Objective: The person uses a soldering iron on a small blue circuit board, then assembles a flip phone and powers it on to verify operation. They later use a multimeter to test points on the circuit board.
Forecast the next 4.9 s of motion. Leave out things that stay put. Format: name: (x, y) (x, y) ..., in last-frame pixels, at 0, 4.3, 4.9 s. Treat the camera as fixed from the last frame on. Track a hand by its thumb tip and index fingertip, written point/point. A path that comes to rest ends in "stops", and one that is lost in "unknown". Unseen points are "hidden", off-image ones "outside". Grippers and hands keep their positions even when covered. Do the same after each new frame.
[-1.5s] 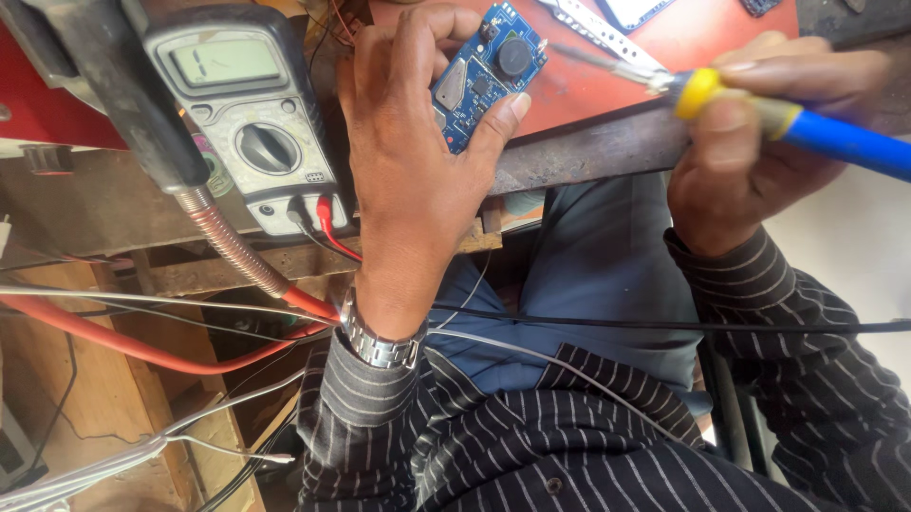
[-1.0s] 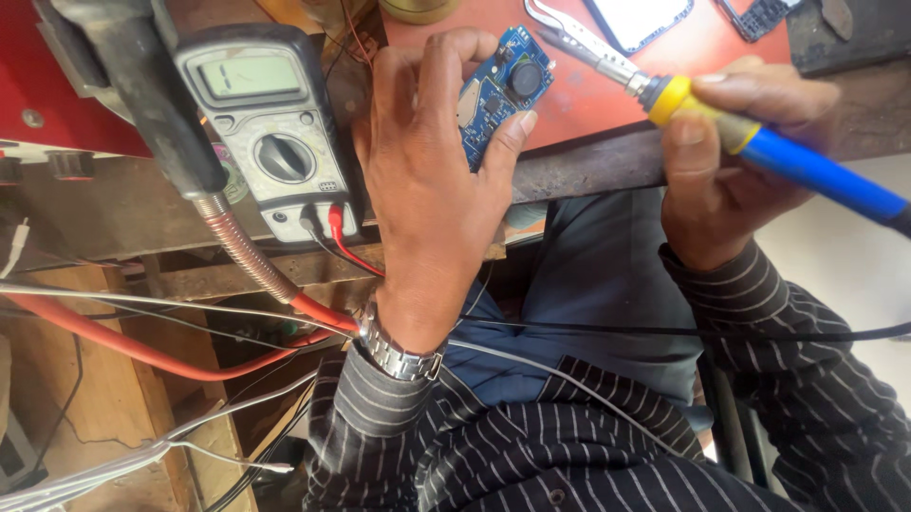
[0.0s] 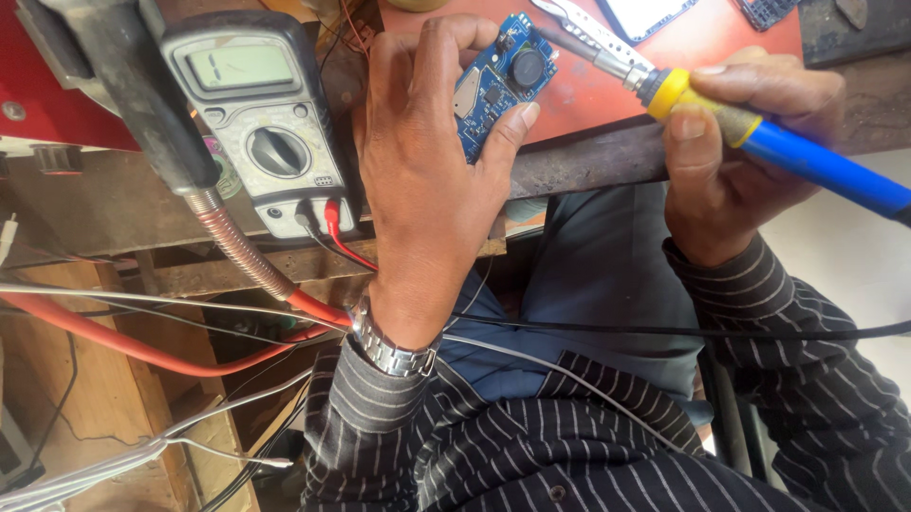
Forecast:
blue phone circuit board with screen and keypad: (503, 87) (469, 104) (469, 104)
left hand: (538, 108)/(489, 54) outside outside

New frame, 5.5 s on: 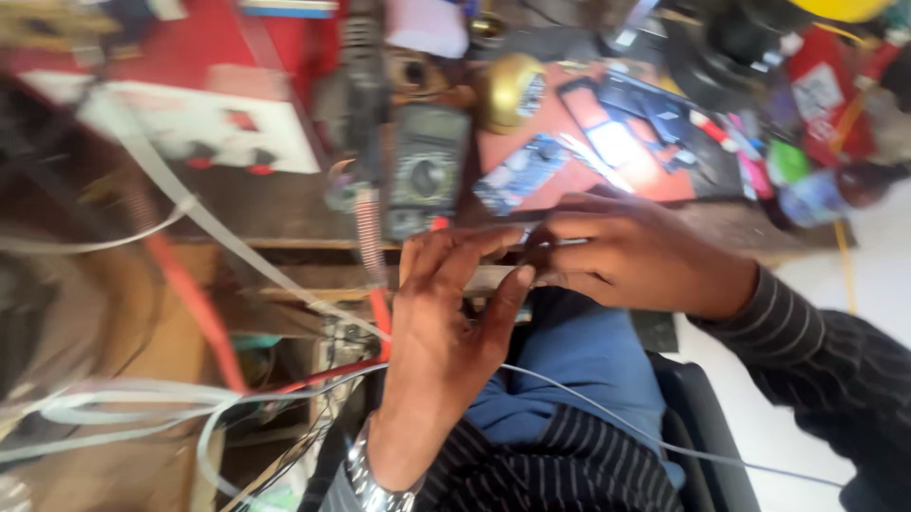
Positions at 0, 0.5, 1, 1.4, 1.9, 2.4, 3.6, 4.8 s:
blue phone circuit board with screen and keypad: (521, 174) (521, 174) (537, 164) (533, 202) (558, 242) (565, 224) (544, 183) (552, 186)
black phone battery: hidden (693, 123) (680, 117) (715, 118) (645, 204) (605, 173) (574, 146) (579, 159)
left hand: (521, 275)/(513, 231) (551, 200)/(531, 148) (556, 190)/(545, 165) (563, 217)/(552, 199) (563, 231)/(579, 203) (567, 183)/(573, 161) (549, 136)/(554, 119) (571, 144)/(559, 121)
right hand: (544, 285)/(541, 267) (716, 160)/(727, 142) (678, 138)/(707, 109) (732, 106)/(740, 89) (668, 208)/(652, 176) (623, 183)/(618, 147) (585, 184)/(574, 118) (571, 215)/(581, 120)

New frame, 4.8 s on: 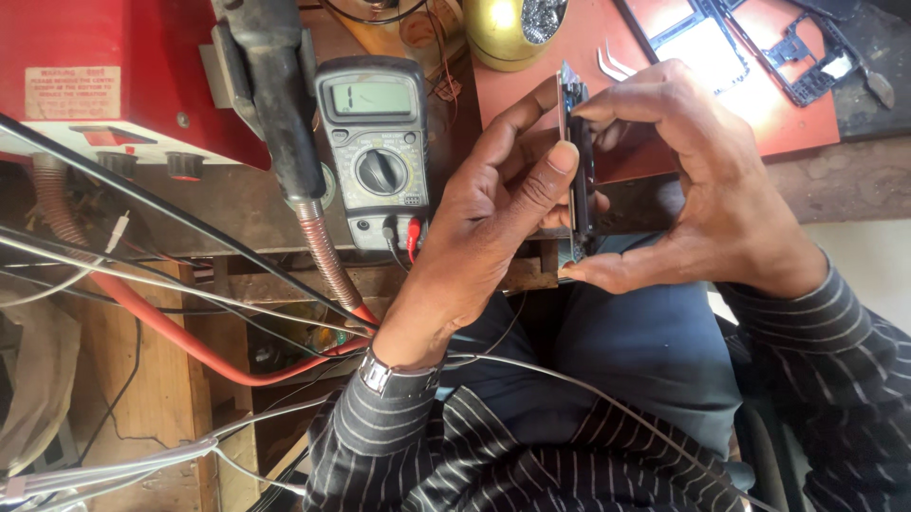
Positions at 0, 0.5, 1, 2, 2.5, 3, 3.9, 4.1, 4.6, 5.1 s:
blue phone circuit board with screen and keypad: (571, 168) (617, 143) (598, 143) (553, 107) (561, 121) (565, 127) (563, 141) (561, 141) (558, 147) (558, 151)
black phone battery: (584, 174) (645, 152) hidden hidden hidden hidden hidden hidden hidden hidden
left hand: (559, 165)/(560, 89) (598, 219)/(575, 110) (590, 197)/(547, 92) (567, 158)/(517, 86) (568, 171)/(508, 95) (573, 177)/(505, 107) (570, 189)/(480, 67) (566, 187)/(483, 83) (563, 194)/(488, 98) (562, 198)/(489, 112)
right hand: (569, 267)/(584, 109) (623, 267)/(651, 72) (622, 274)/(636, 78) (610, 165)/(597, 130) (604, 167)/(591, 144) (610, 173)/(602, 154) (605, 182)/(597, 161) (602, 182)/(594, 161) (604, 188)/(592, 169) (603, 189)/(591, 170)

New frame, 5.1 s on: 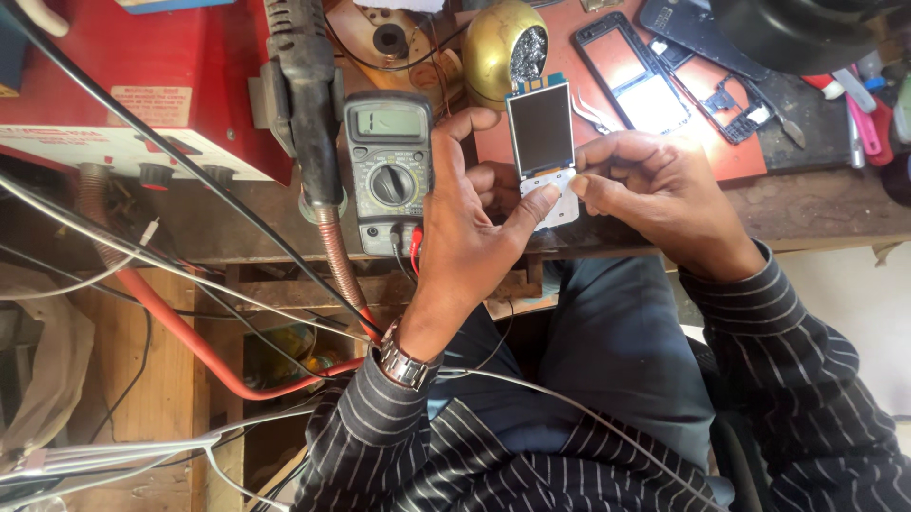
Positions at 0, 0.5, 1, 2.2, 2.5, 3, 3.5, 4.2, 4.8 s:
left hand: (548, 189)/(489, 119) (551, 189)/(494, 122) (548, 188)/(492, 127) (547, 190)/(495, 128) (545, 188)/(496, 129) stops
right hand: (581, 187)/(571, 173) (580, 189)/(574, 177) (579, 188)/(570, 177) (578, 192)/(573, 177) (578, 194)/(573, 179) (577, 191)/(571, 177) (574, 189)/(570, 175) (568, 205)/(567, 156) (567, 214)/(562, 126)

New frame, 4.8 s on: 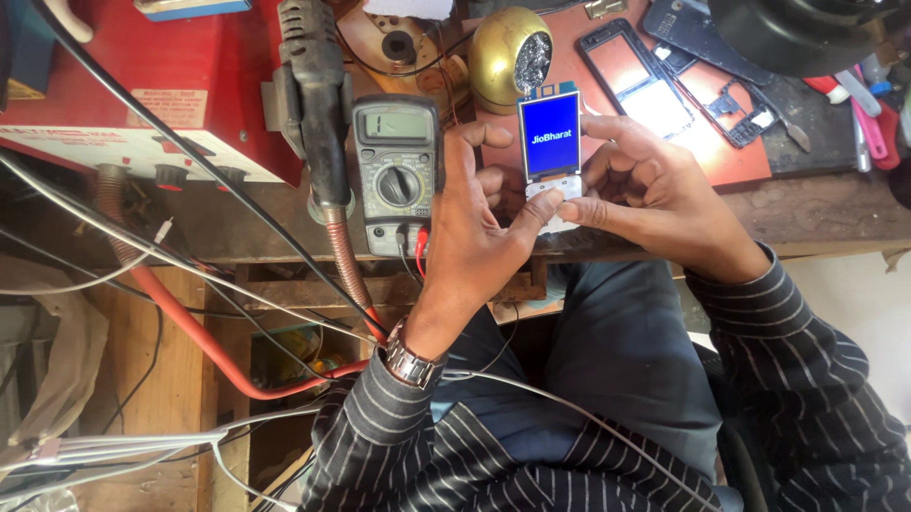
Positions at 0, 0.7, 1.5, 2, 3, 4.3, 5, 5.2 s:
left hand: (553, 190)/(503, 136) (552, 191)/(505, 138) (556, 193)/(530, 134) (556, 193)/(527, 136) (552, 190)/(530, 131) stops

